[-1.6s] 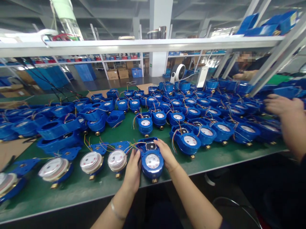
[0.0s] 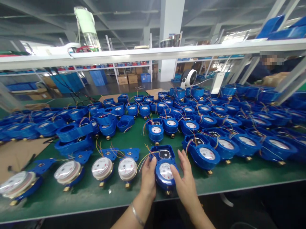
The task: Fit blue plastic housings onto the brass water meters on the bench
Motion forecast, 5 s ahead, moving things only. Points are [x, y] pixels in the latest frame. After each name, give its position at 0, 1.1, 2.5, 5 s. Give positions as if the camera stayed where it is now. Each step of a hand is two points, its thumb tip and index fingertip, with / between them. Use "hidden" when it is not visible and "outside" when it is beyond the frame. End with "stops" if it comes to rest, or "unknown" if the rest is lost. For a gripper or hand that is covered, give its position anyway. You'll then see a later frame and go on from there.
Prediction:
water meter with blue housing fitted: [165, 170] [176, 150] stops
brass water meter with white dial: [128, 169] [130, 166] [136, 177] [136, 177]
blue plastic housing: [126, 123] [126, 123] [157, 147] hidden
left hand: [155, 156]/[156, 155] [134, 174]/[123, 160] [119, 185]/[118, 174] unknown
right hand: [169, 164]/[175, 152] [135, 153]/[132, 147] [174, 168]/[163, 169] unknown

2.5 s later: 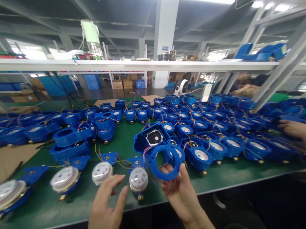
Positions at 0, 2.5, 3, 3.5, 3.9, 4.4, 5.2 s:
blue plastic housing: [159, 150] hidden hidden hidden [123, 150] [126, 154] [126, 154]

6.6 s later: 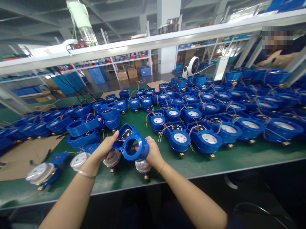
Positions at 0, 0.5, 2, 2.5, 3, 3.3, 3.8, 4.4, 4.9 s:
blue plastic housing: [131, 143] [136, 146] [142, 153] [143, 154] [143, 155] [142, 155] [142, 155] stops
left hand: [120, 131]/[120, 144] [127, 132]/[125, 145] [141, 143]/[139, 142] [115, 142]/[115, 143] [134, 144]/[135, 143] [135, 143]/[136, 144] [134, 145]/[134, 143] [132, 145]/[134, 144] [131, 145]/[137, 144]
right hand: [136, 147]/[141, 151] [140, 148]/[141, 149] [147, 145]/[147, 138] unknown

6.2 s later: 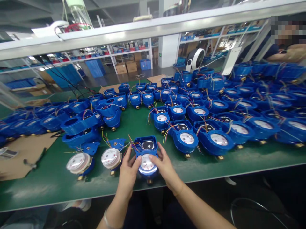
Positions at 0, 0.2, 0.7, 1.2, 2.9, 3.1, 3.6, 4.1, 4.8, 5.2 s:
brass water meter with white dial: [147, 163] [147, 163] [146, 163] [146, 158] [141, 109] stops
blue plastic housing: [147, 156] [146, 155] [146, 156] [145, 152] [142, 111] stops
brass water meter with white dial: [111, 159] [111, 159] [111, 159] [111, 159] [122, 163] [126, 161] [142, 162] [128, 172] stops
blue plastic housing: [110, 113] [110, 113] [110, 113] [110, 113] [112, 104] [113, 106] [118, 111] [147, 224] [154, 179] [152, 178]
left hand: [140, 154]/[131, 145] [139, 153]/[133, 146] [138, 148]/[138, 148] [137, 172]/[134, 160] [102, 165]/[99, 151] outside [146, 175]/[132, 157] [104, 178]/[127, 148] [125, 196]/[127, 165] [134, 180]/[132, 168]
right hand: [149, 156]/[157, 144] [148, 160]/[157, 145] [148, 160]/[156, 144] [149, 172]/[140, 160] [106, 113]/[107, 107] [108, 114]/[109, 108] [115, 123]/[119, 119] outside [174, 166]/[167, 147] [163, 172]/[164, 149]

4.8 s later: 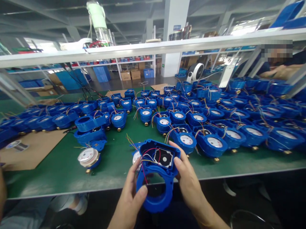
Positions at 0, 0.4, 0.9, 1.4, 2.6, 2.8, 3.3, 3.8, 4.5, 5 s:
blue plastic housing: [157, 173] [157, 170] [158, 167] [169, 161] [158, 166] [157, 165] [156, 175] [151, 195] [131, 199] [130, 171]
left hand: [135, 179]/[135, 158] [144, 166]/[143, 155] [146, 169]/[149, 167] [123, 174]/[128, 171] [143, 173]/[152, 163] [143, 173]/[150, 169] [147, 175]/[146, 171] [136, 191]/[142, 173] [110, 177]/[123, 181] unknown
right hand: [176, 156]/[170, 144] [167, 161]/[167, 144] [166, 160]/[166, 144] [176, 156]/[178, 141] [163, 165]/[163, 148] [163, 167]/[163, 149] [162, 174]/[161, 154] [154, 168]/[147, 159] [137, 157]/[133, 158] [130, 145]/[134, 149]

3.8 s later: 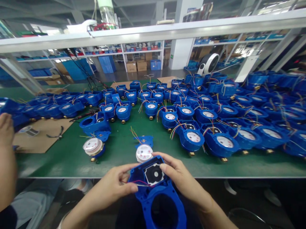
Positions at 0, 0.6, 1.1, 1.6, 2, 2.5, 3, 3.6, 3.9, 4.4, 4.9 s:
blue plastic housing: [155, 191] [136, 192] [135, 165] [134, 147] [134, 136] [134, 139] [134, 139] [136, 139] [136, 139] [138, 139] hidden
left hand: [140, 185]/[145, 166] [114, 168]/[127, 172] unknown
right hand: [159, 164]/[152, 154] [142, 151]/[137, 151] [134, 138]/[138, 142] [134, 139]/[136, 139] [138, 142]/[138, 142] [134, 142]/[136, 142] [135, 143]/[135, 143] [135, 142]/[136, 142] [135, 146]/[136, 144] [136, 146]/[136, 140] [155, 135]/[151, 132]

